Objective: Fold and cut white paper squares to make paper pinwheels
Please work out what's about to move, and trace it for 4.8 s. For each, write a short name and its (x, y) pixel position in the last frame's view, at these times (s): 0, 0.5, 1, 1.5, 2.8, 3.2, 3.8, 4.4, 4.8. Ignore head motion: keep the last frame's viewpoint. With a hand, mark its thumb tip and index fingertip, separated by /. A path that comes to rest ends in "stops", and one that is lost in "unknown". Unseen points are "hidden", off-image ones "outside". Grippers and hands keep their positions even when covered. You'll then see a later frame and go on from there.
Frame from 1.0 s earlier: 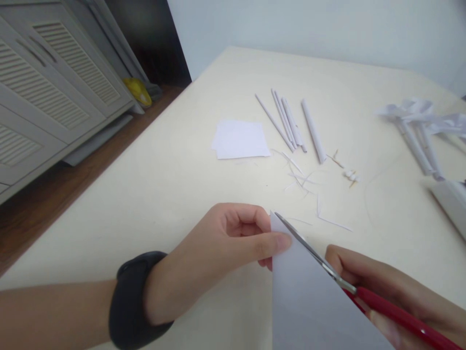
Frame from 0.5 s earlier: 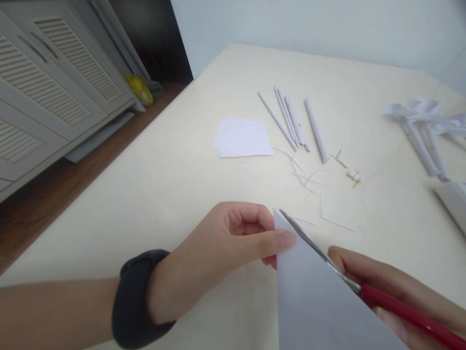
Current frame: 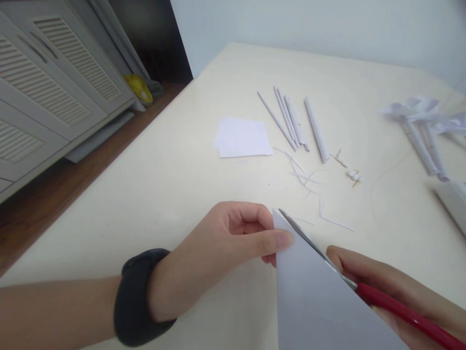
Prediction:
folded white paper square: (317, 299) (319, 306) (296, 314) hidden (326, 233) (335, 211) (315, 204) (321, 205) (310, 206)
red-handled scissors: hidden (361, 271) (342, 204) (333, 196) (417, 299) stops

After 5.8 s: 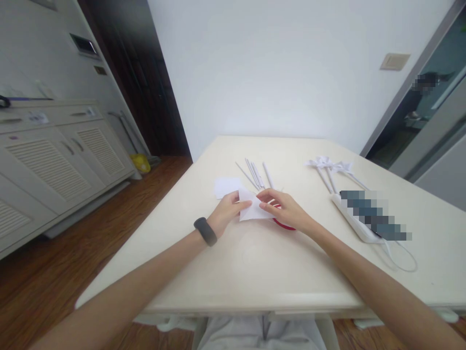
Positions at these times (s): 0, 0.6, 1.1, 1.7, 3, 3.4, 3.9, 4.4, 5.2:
folded white paper square: (253, 207) (262, 204) (260, 201) (253, 207) (261, 205) (262, 210) (268, 201) (268, 201) (256, 191)
left hand: (254, 201)/(256, 198) (262, 216)/(261, 214) (253, 202)/(253, 207) (247, 195)/(250, 189) (255, 207)/(257, 206) (257, 209)/(256, 210) (252, 195)/(252, 201) (251, 191)/(253, 197) (257, 203)/(257, 206)
right hand: (262, 205)/(258, 199) (265, 200)/(268, 203) (266, 202)/(264, 202) (276, 202)/(259, 195) (266, 198)/(269, 205) (266, 199)/(265, 204) (277, 188)/(276, 195) (276, 187)/(274, 194) (270, 195)/(272, 202)

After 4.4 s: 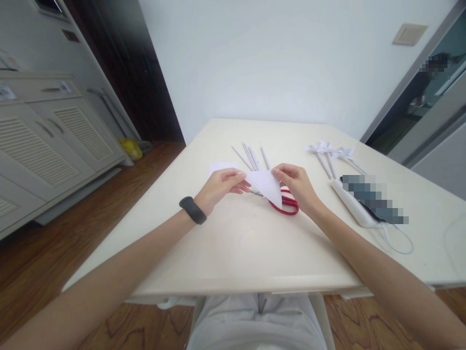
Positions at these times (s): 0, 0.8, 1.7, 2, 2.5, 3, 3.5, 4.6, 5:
folded white paper square: (267, 186) (253, 175) (262, 166) (263, 194) (259, 189) (258, 189) (258, 187) (248, 192) (243, 188)
left hand: (248, 174)/(250, 181) (254, 188)/(254, 190) (246, 178)/(246, 178) (243, 174)/(245, 170) (249, 183)/(247, 179) (245, 172)/(248, 177) (244, 169)/(249, 173) (249, 175)/(250, 172) (248, 173)/(251, 165)
right hand: (275, 171)/(273, 179) (269, 179)/(270, 187) (275, 175)/(270, 177) (274, 182)/(262, 183) (274, 175)/(263, 173) (267, 179)/(266, 185) (267, 178)/(266, 183) (262, 185)/(262, 192) (277, 201)/(274, 197)

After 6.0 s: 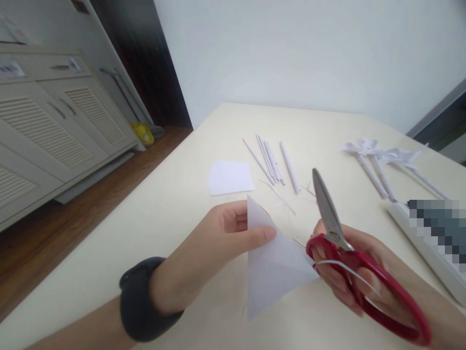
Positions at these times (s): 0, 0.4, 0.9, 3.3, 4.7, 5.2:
folded white paper square: (273, 262) (267, 258) (267, 256) (270, 264) (266, 269) (266, 270)
red-handled scissors: (346, 258) (329, 248) hidden (326, 274) (322, 274) (322, 276)
left hand: (278, 230)/(280, 230) (275, 227)/(278, 225) (275, 225)/(279, 227) (278, 232)/(285, 219) stops
right hand: (350, 271)/(337, 268) (325, 255)/(317, 259) unknown

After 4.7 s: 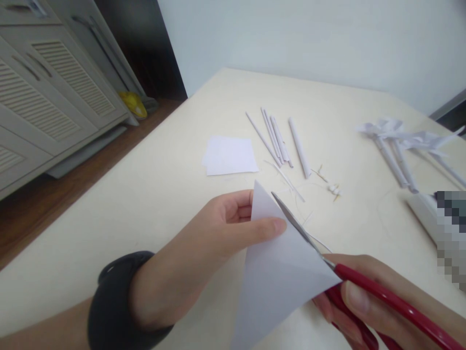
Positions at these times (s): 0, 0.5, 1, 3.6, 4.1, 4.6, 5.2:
folded white paper square: (277, 267) (276, 269) (276, 274) (307, 305) (309, 307) (309, 307) (306, 304)
left hand: (293, 221)/(299, 205) (293, 224)/(299, 207) (281, 208)/(282, 221) (293, 225)/(288, 248) (294, 224)/(285, 244) stops
right hand: (324, 279)/(328, 327) (321, 283)/(330, 333) (317, 288)/(321, 321) unknown

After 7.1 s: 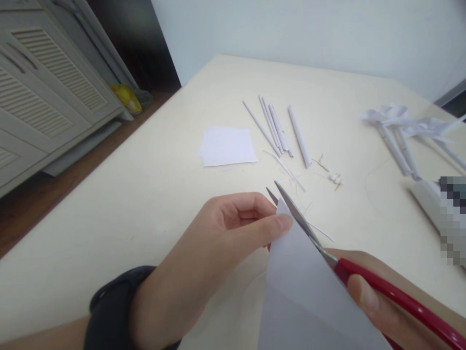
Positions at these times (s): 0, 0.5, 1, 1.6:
left hand: (295, 217)/(284, 237) (294, 216)/(282, 239) (288, 208)/(288, 239) (283, 210)/(279, 242)

